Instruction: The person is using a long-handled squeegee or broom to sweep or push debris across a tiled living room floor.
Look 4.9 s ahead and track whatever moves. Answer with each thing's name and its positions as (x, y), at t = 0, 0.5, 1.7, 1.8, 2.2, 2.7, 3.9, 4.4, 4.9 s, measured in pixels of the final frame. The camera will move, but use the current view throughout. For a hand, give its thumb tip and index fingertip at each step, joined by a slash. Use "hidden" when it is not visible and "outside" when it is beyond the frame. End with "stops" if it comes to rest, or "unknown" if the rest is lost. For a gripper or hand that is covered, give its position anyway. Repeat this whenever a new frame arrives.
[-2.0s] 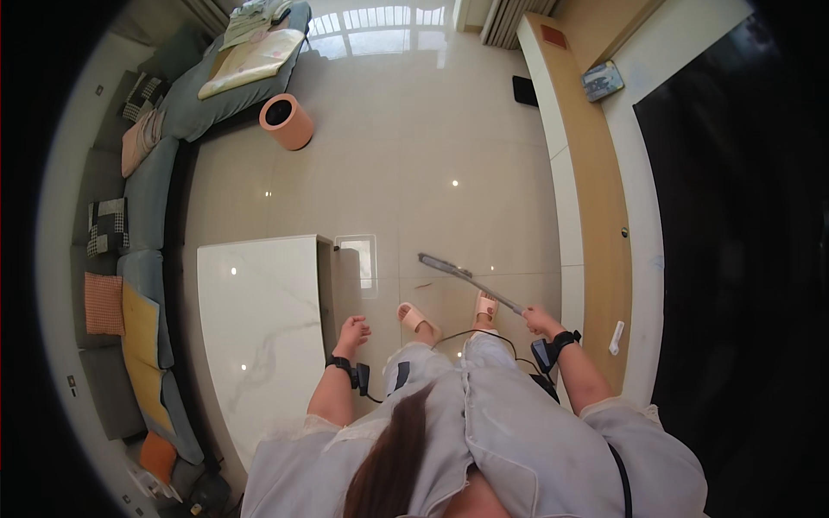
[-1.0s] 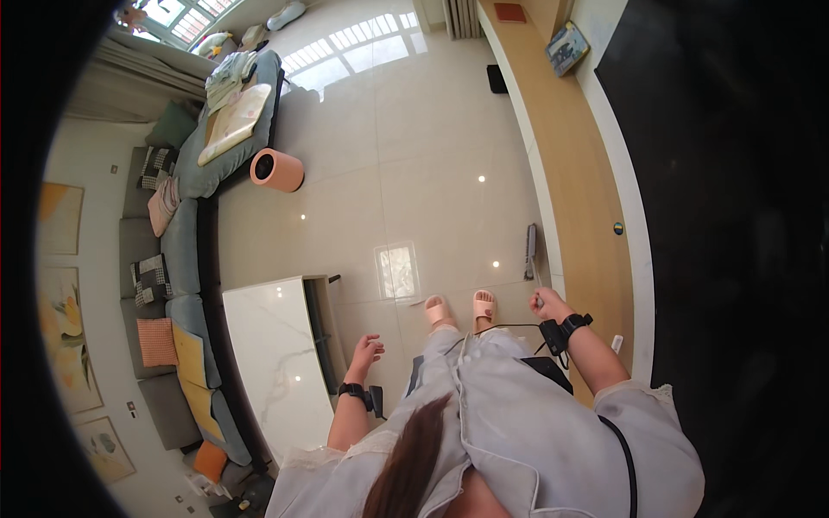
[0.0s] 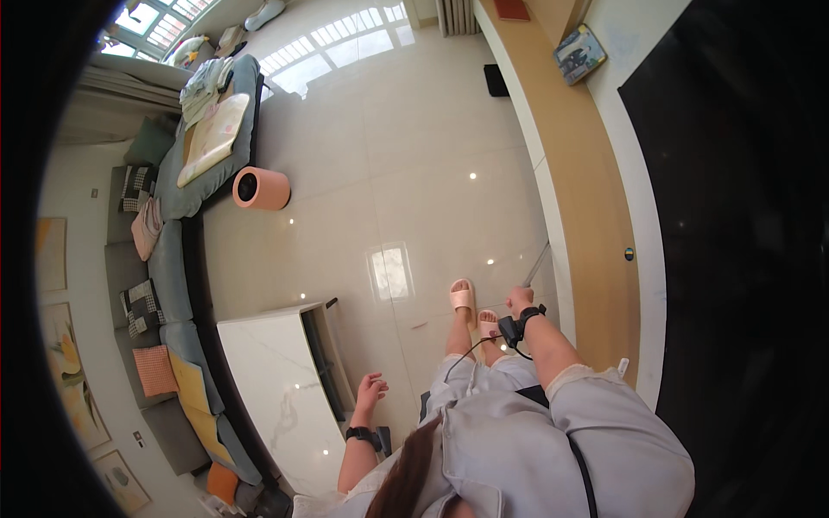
gray long-handled broom: (538, 263) (537, 221) (479, 211) (488, 190) (484, 193) (461, 283) (497, 305) (418, 351) (425, 404)
left hand: (380, 383)/(381, 376) (385, 400)/(385, 393) (387, 385)/(387, 378) (388, 388)/(388, 382) (397, 395)/(397, 389) (399, 385)/(401, 377) (400, 446)/(400, 439) (396, 488)/(395, 483) (390, 473)/(389, 467)
right hand: (516, 289)/(515, 289) (519, 266)/(519, 267) (512, 244)/(515, 251) (510, 224)/(511, 230) (496, 233)/(494, 238) (520, 311)/(520, 313) (532, 347)/(531, 349) (462, 394)/(465, 391) (485, 416)/(483, 410)

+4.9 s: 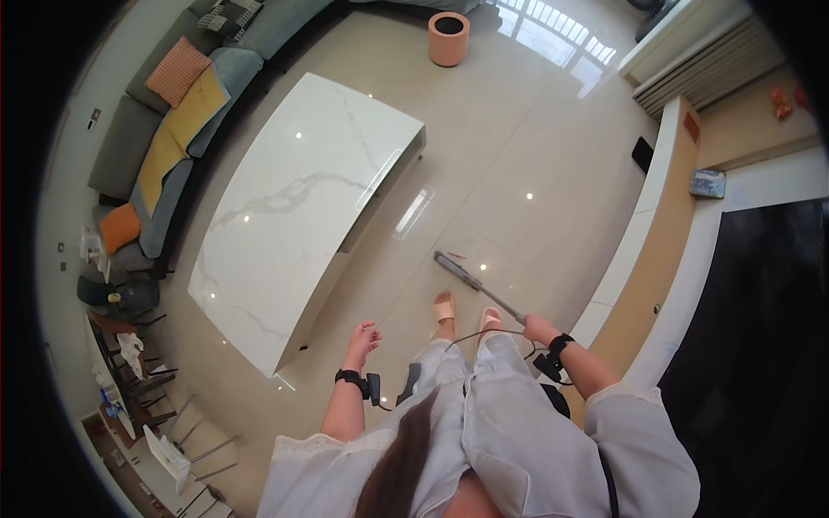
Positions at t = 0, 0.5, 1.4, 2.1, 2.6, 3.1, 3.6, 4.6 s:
gray long-handled broom: (477, 285) (490, 229) (480, 280) (450, 252) (467, 314) (482, 295) (465, 355) (548, 383)
left hand: (372, 331)/(373, 325) (376, 346)/(376, 341) (397, 368)/(396, 361) (401, 435)/(398, 430) (378, 382)/(377, 374) (352, 414)/(352, 408) (349, 378)/(350, 370) (375, 394)/(377, 385)
right hand: (530, 330)/(527, 325) (527, 275)/(523, 270) (533, 303)/(530, 299) (494, 289)/(490, 283) (542, 328)/(530, 317) (525, 336)/(524, 330) (517, 394)/(515, 389) (524, 409)/(526, 412)

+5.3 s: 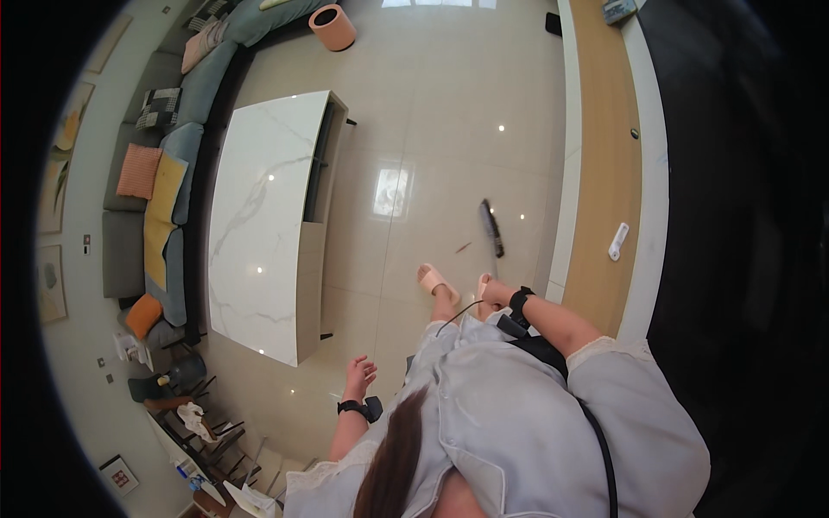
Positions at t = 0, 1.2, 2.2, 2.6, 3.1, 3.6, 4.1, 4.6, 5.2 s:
gray long-handled broom: (494, 240) (518, 242) (421, 311) (417, 278) (391, 329) (377, 251) (361, 181) (353, 204) (344, 220)
left hand: (365, 362)/(365, 356) (390, 399)/(388, 392) (369, 411)/(369, 405) (365, 419)/(365, 413) (362, 408)/(363, 402) (336, 404)/(335, 399) (352, 393)/(352, 390) (329, 351)/(330, 347) (293, 330)/(291, 328)
right hand: (498, 303)/(498, 300) (537, 303)/(541, 305) (473, 326)/(476, 322) (460, 318)/(462, 313) (447, 333)/(447, 329) (442, 272)/(446, 256) (403, 194)/(408, 192) (401, 225)/(402, 222) (394, 202)/(397, 196)

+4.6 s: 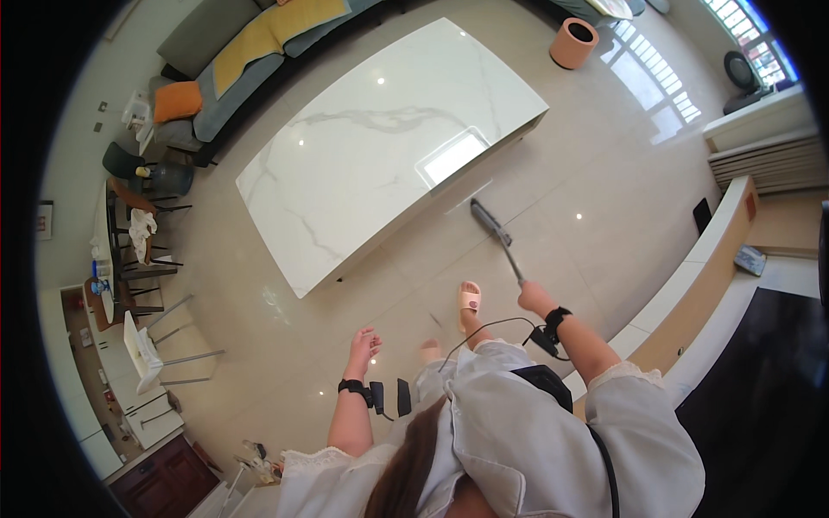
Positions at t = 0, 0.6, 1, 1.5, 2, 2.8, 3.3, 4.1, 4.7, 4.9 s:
gray long-handled broom: (500, 236) (481, 241) (508, 221) (525, 201) (489, 206) (462, 255) (468, 266) (459, 264) (476, 198) (460, 213)
left hand: (372, 336)/(373, 330) (358, 296)/(357, 293) (415, 337)/(421, 335) (420, 372)/(422, 369) (375, 369)/(374, 364) (364, 259)/(367, 255) (394, 203)/(401, 190) (375, 244)/(376, 241) (310, 176)/(315, 170) (301, 175)/(302, 167)
right hand: (525, 294)/(524, 290) (539, 276)/(539, 268) (548, 267)/(550, 257) (551, 241)/(553, 239) (510, 256)/(511, 253) (523, 315)/(519, 303) (487, 367)/(499, 357) (496, 352)/(506, 340) (479, 250)/(487, 243) (470, 285)/(474, 275)

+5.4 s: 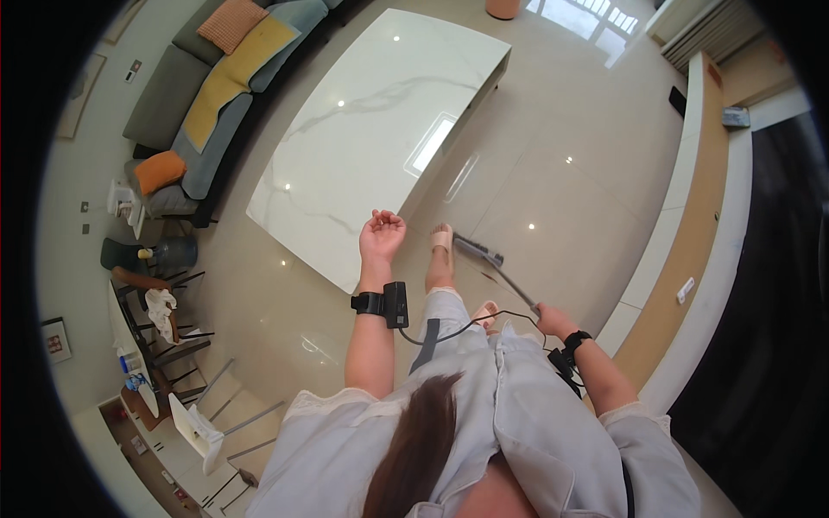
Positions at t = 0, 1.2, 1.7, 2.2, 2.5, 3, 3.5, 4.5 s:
gray long-handled broom: (496, 268) (414, 256) (446, 289) (461, 270) (488, 242) (482, 277) (483, 308) (439, 344)
left hand: (378, 217)/(376, 212) (342, 378)/(343, 374) (347, 332)/(349, 327) (348, 338)/(350, 333) (353, 354)/(354, 348) (347, 359)/(349, 353) (341, 325)/(343, 320) (342, 397)/(343, 391)
right hand: (545, 319)/(539, 309) (457, 300)/(456, 292) (509, 321)/(504, 311) (523, 302)/(525, 287) (530, 288)/(531, 285) (519, 332)/(519, 328) (516, 378)/(520, 369) (472, 396)/(471, 387)

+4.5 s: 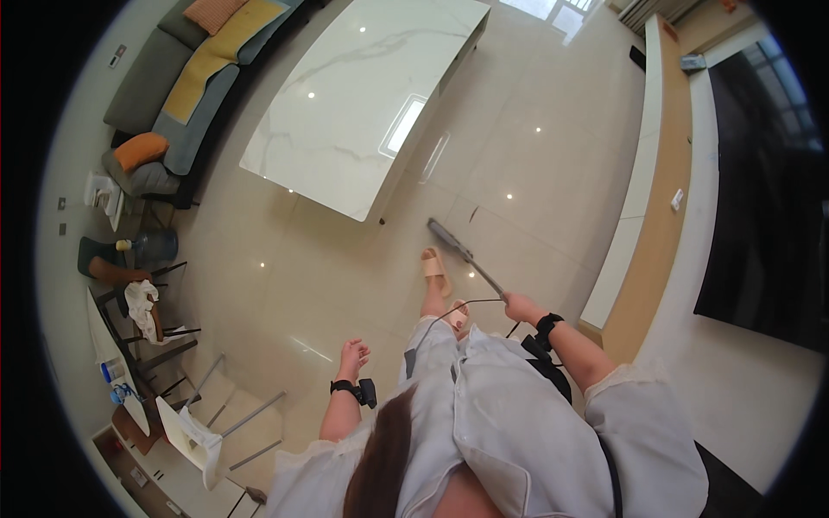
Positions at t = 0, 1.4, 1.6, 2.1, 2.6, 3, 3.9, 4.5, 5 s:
gray long-handled broom: (465, 255) (433, 293) (408, 309) (411, 270) (352, 333) (359, 292) (304, 304) (260, 255) (198, 219)
left hand: (359, 345)/(359, 340) (339, 399)/(339, 393) (330, 396)/(332, 390) (320, 406)/(320, 400) (321, 408)/(321, 403) (314, 413)/(314, 407) (304, 395)/(305, 391) (262, 383)/(265, 379) (207, 350)/(210, 348)
right hand: (510, 306)/(507, 299) (468, 342)/(470, 342) (454, 349)/(456, 345) (442, 321)/(443, 318) (415, 348)/(421, 346) (409, 325)/(410, 321) (366, 305)/(372, 304) (297, 243)/(308, 244) (229, 210)/(234, 213)

